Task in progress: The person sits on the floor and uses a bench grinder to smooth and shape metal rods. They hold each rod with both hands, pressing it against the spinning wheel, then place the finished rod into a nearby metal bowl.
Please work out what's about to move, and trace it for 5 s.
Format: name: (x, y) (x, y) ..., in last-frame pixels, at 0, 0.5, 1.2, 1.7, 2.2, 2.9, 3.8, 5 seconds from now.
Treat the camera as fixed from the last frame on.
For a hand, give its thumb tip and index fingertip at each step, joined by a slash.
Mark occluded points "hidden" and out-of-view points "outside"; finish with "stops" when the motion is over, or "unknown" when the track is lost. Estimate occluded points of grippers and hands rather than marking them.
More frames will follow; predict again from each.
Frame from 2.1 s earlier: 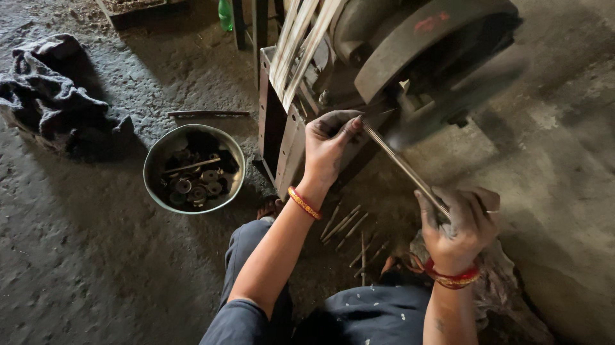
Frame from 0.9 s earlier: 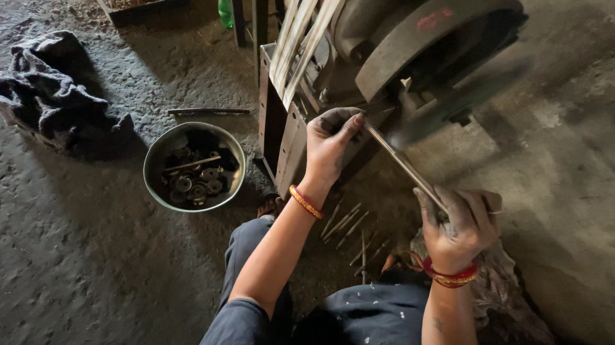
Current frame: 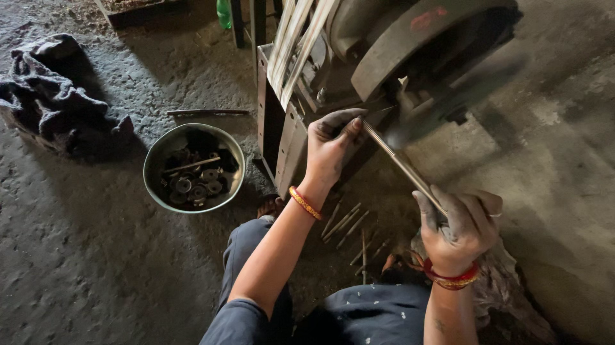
threaded metal rod: (406, 169) (408, 171) (413, 179) (414, 180) (419, 188) (419, 190) (413, 185) (416, 191)
left hand: (361, 122)/(364, 112) (363, 123)/(367, 114) (367, 129)/(369, 120) (390, 185)/(399, 179) (408, 178)/(423, 182) (410, 179)/(421, 184) (403, 176)/(421, 180) (405, 179)/(412, 190)
right hand: (413, 192)/(435, 190) (418, 193)/(436, 192) (426, 197)/(442, 198) (434, 207)/(448, 205) (442, 214)/(455, 213) (441, 218)/(456, 215) (438, 218)/(445, 216) (436, 223)/(450, 221)

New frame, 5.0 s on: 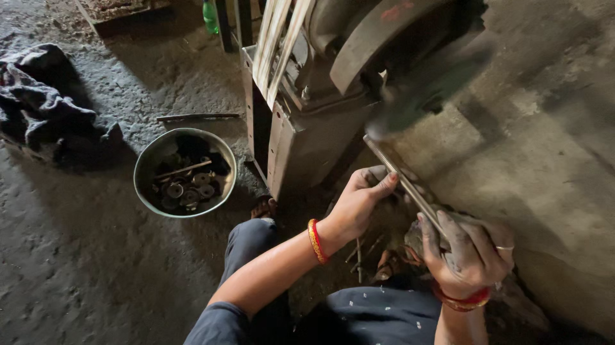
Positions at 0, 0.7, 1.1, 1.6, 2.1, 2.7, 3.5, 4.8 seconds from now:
threaded metal rod: (406, 185) (398, 177) (404, 186) (395, 177) (403, 186) (405, 186) (403, 188) (396, 179)
left hand: (394, 173)/(403, 184) (386, 166)/(398, 172) (390, 172)/(399, 183) (380, 161)/(395, 170) (390, 169)/(398, 179) (394, 172)/(403, 182) (394, 173)/(400, 185) (384, 162)/(391, 173)
right hand: (427, 215)/(440, 212) (418, 205)/(433, 210) (421, 213)/(436, 216) (408, 201)/(426, 208) (417, 210)/(436, 214) (420, 213)/(435, 214) (416, 217)/(430, 219) (407, 205)/(423, 204)

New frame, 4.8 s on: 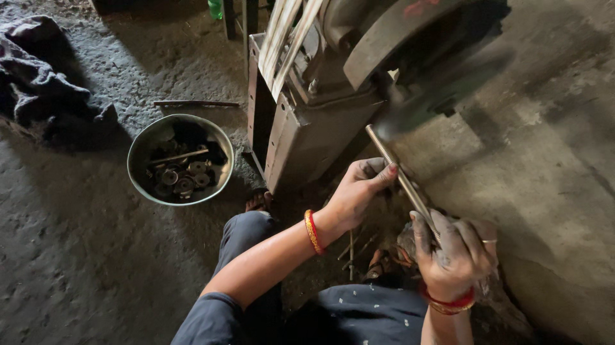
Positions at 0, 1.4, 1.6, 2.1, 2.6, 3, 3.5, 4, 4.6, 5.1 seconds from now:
left hand: (395, 166)/(401, 177) (404, 175)/(411, 183) stops
right hand: (416, 211)/(434, 211) (424, 220)/(439, 225) (426, 221)/(434, 224) (419, 221)/(434, 220) (421, 219)/(432, 220) (423, 220)/(433, 220) (419, 220)/(434, 217) (423, 220)/(428, 221) (418, 217)/(435, 213) (421, 215)/(435, 211)

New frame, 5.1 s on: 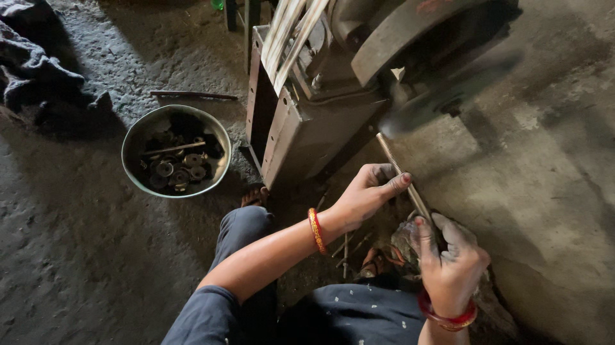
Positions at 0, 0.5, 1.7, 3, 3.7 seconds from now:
threaded metal rod: (412, 191) (409, 192) (409, 179) (406, 179) (412, 189)
right hand: (421, 218)/(434, 215) (424, 214)/(421, 220) (429, 211)/(439, 211) (418, 208)/(428, 214) (429, 218)/(441, 224)

